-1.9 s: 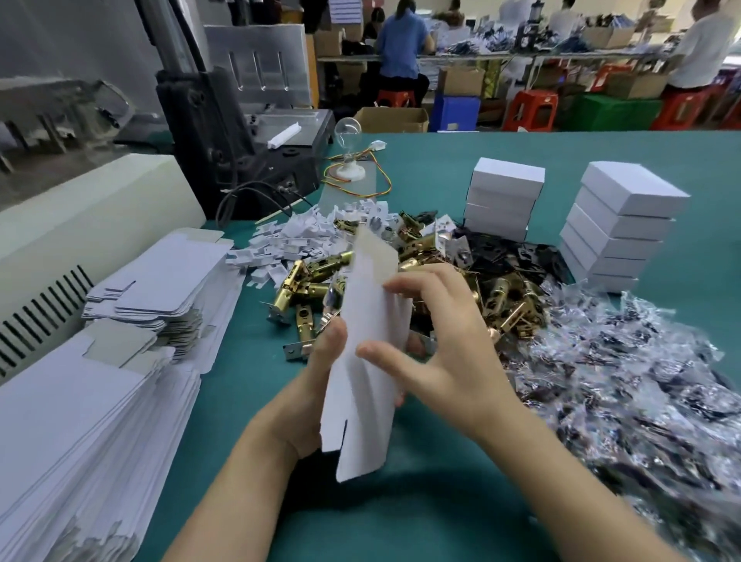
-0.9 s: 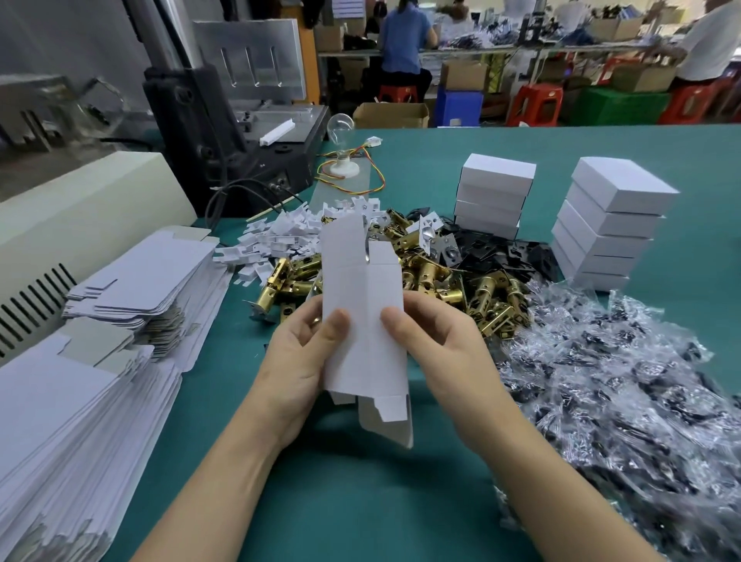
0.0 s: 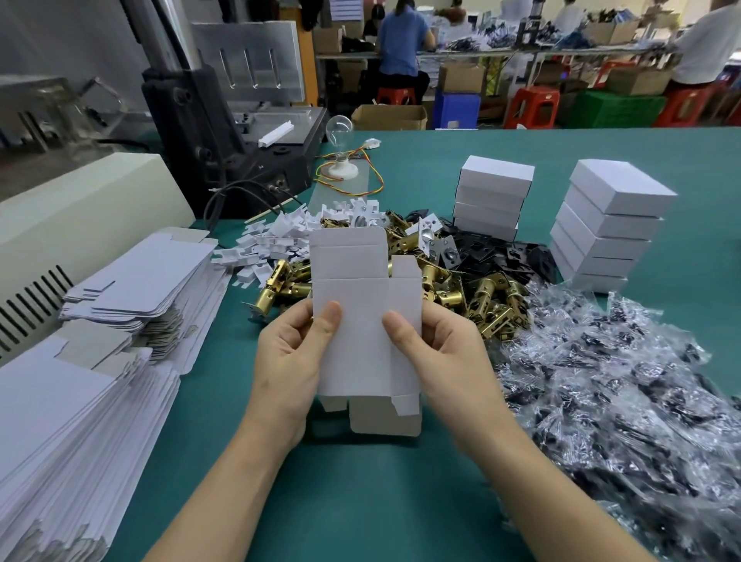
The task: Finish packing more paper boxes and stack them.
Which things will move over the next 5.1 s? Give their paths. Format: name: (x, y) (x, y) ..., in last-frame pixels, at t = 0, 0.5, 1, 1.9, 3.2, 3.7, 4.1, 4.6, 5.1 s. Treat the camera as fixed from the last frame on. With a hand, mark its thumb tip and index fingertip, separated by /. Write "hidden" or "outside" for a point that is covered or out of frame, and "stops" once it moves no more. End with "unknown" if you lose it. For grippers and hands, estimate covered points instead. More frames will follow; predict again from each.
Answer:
white cardboard box: (366, 335) (354, 327) (352, 354) (387, 377) (376, 417) (370, 400) (378, 395) (381, 396) (387, 401)
left hand: (336, 296)/(348, 286) (319, 289)/(320, 267) (341, 318)/(376, 309) (344, 310)/(357, 309) (356, 327)/(369, 319) (332, 310)/(340, 313) (334, 314)/(342, 310) (339, 316)/(349, 310) (339, 318)/(352, 315)
right hand: (387, 313)/(377, 302) (389, 312)/(395, 261) (380, 319)/(405, 267) (397, 306)/(391, 305) (370, 333)/(374, 317) (370, 351)/(361, 310) (374, 343)/(360, 305) (380, 337)/(366, 296) (381, 338)/(363, 295)

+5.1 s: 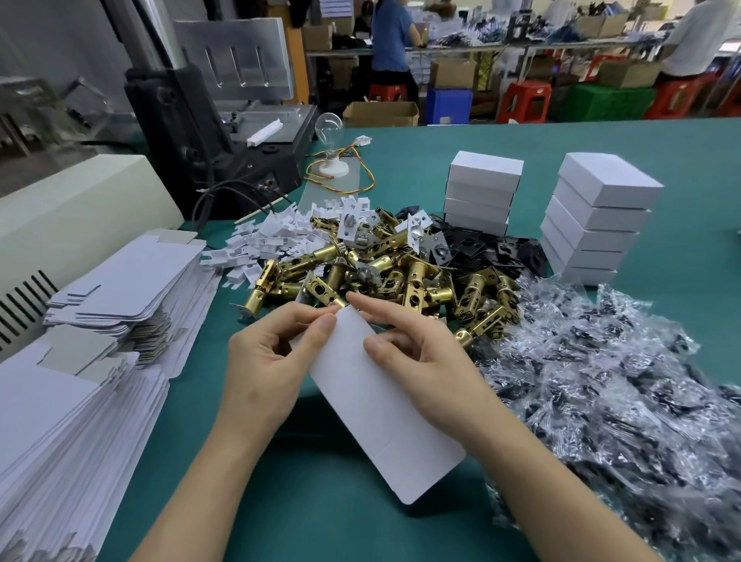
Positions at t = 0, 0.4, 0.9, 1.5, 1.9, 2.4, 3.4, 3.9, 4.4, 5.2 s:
white cardboard box: (376, 400) (383, 397) (379, 391) (381, 392) (380, 402) (390, 404) (358, 328) (375, 365) (373, 359) (367, 366)
left hand: (327, 318)/(340, 314) (331, 322)/(345, 301) (315, 308)/(334, 297) (324, 314)/(352, 303) (319, 321)/(355, 306) (340, 323)/(368, 307) (323, 296)/(340, 312) (387, 394)/(386, 346) (386, 401)/(383, 374) (389, 396)/(388, 360)
right hand: (370, 337)/(350, 293) (374, 333)/(357, 299) (376, 324)/(361, 288) (379, 314)/(370, 295) (373, 318)/(360, 302) (380, 315)/(370, 306) (360, 334)/(377, 311) (408, 303)/(421, 283) (441, 252)/(448, 247) (369, 307)/(364, 289)

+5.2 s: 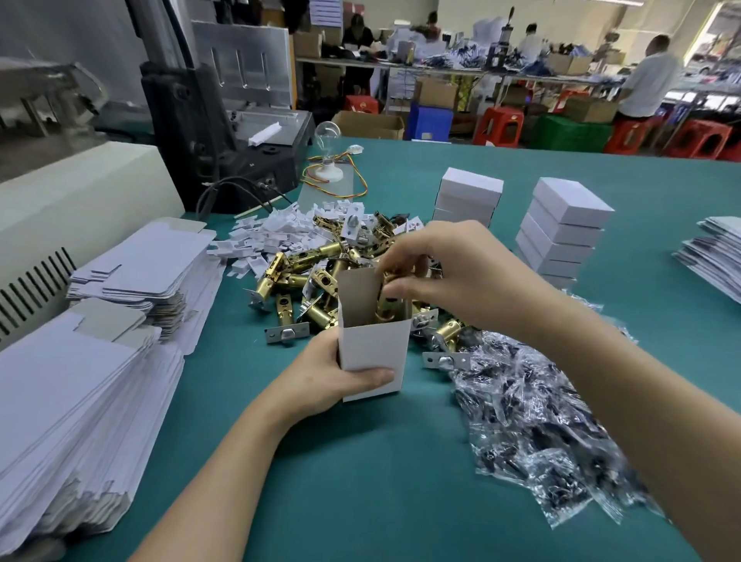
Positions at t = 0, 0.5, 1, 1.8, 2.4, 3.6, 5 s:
brass door latch: (390, 301) (391, 321) (392, 326) (396, 331) (393, 322) (389, 315) (391, 323)
right hand: (385, 290)/(381, 275) (380, 296)/(389, 296) (383, 221)/(363, 224) (281, 227)/(279, 234) (333, 177)/(322, 165) (427, 194)/(437, 213) (454, 214)/(429, 217)

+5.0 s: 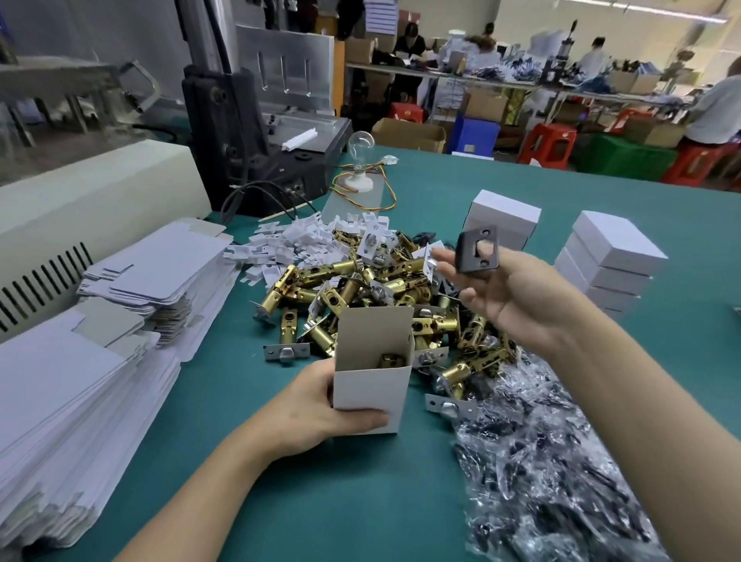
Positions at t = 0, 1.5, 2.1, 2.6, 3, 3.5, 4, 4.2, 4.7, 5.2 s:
black strike plate: (477, 250) (364, 348) hidden hidden hidden hidden hidden hidden hidden hidden
small clear bag of screws: hidden hidden hidden hidden hidden (474, 414) (482, 402) (474, 342) (348, 353) (361, 326)
left hand: (390, 415)/(389, 372) (387, 417)/(388, 379) (387, 417)/(386, 384) (389, 413)/(391, 368) (388, 412)/(391, 369) (386, 414)/(390, 378) (386, 414)/(389, 374) (386, 413)/(391, 373) (387, 411)/(384, 378) (360, 342)/(340, 296)
right hand: (476, 247)/(448, 248) (379, 333)/(375, 338) (364, 353)/(354, 351) (449, 442)/(435, 421) (467, 409)/(461, 413) (469, 433)/(461, 415) (481, 387)/(482, 396) (481, 333)/(477, 336) (356, 342)/(345, 341) (387, 346)/(393, 311)

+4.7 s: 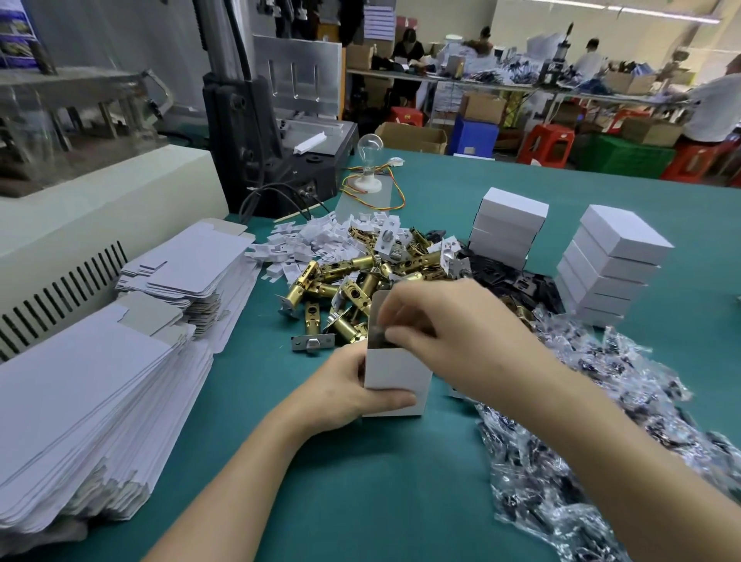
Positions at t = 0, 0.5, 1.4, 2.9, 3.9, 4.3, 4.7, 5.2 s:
white cardboard box: (396, 369) (393, 354) (410, 347) (415, 359) (414, 361) (414, 361) stops
small clear bag of screws: (381, 336) (390, 313) (398, 324) hidden hidden hidden hidden hidden
left hand: (415, 393)/(412, 362) (390, 326)/(370, 285) (393, 332)/(379, 302) (390, 331)/(396, 326) (379, 323)/(398, 321) (382, 326)/(401, 322) (385, 332)/(397, 319) (387, 337)/(400, 319)
right hand: (388, 326)/(378, 325) (414, 331)/(419, 298) (416, 347)/(417, 313) (435, 335)/(419, 327) (430, 333)/(418, 324) (423, 342)/(416, 331) (418, 345)/(408, 324) (415, 351)/(416, 319)

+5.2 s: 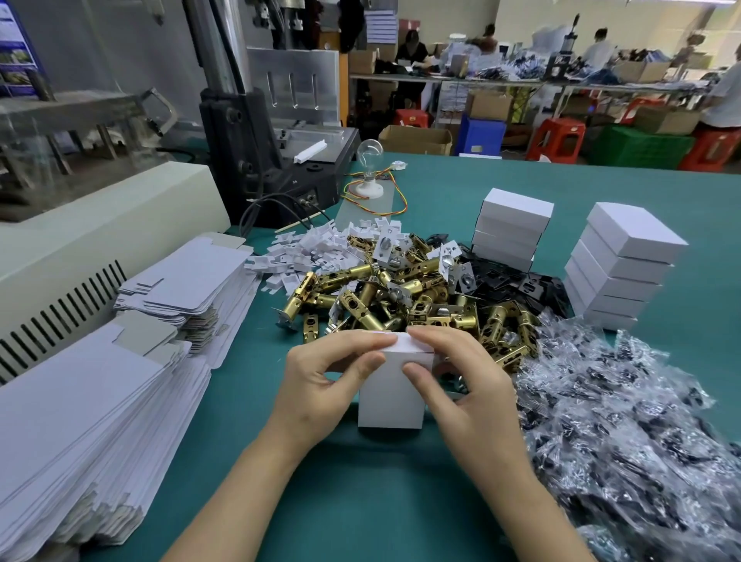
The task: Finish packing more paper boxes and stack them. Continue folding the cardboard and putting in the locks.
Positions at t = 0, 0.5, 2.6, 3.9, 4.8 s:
white cardboard box: (393, 382) (371, 346) (513, 194) stops
flat white box blank: (189, 272) (189, 272) (189, 272) (294, 207) (374, 362)
left hand: (380, 351)/(393, 332) (349, 319)/(346, 302) (386, 362)/(387, 381) (362, 322)/(373, 318) unknown
right hand: (410, 364)/(410, 331) (343, 414)/(386, 329) (253, 273)/(215, 265) (333, 207)/(331, 174) (403, 341)/(416, 315)

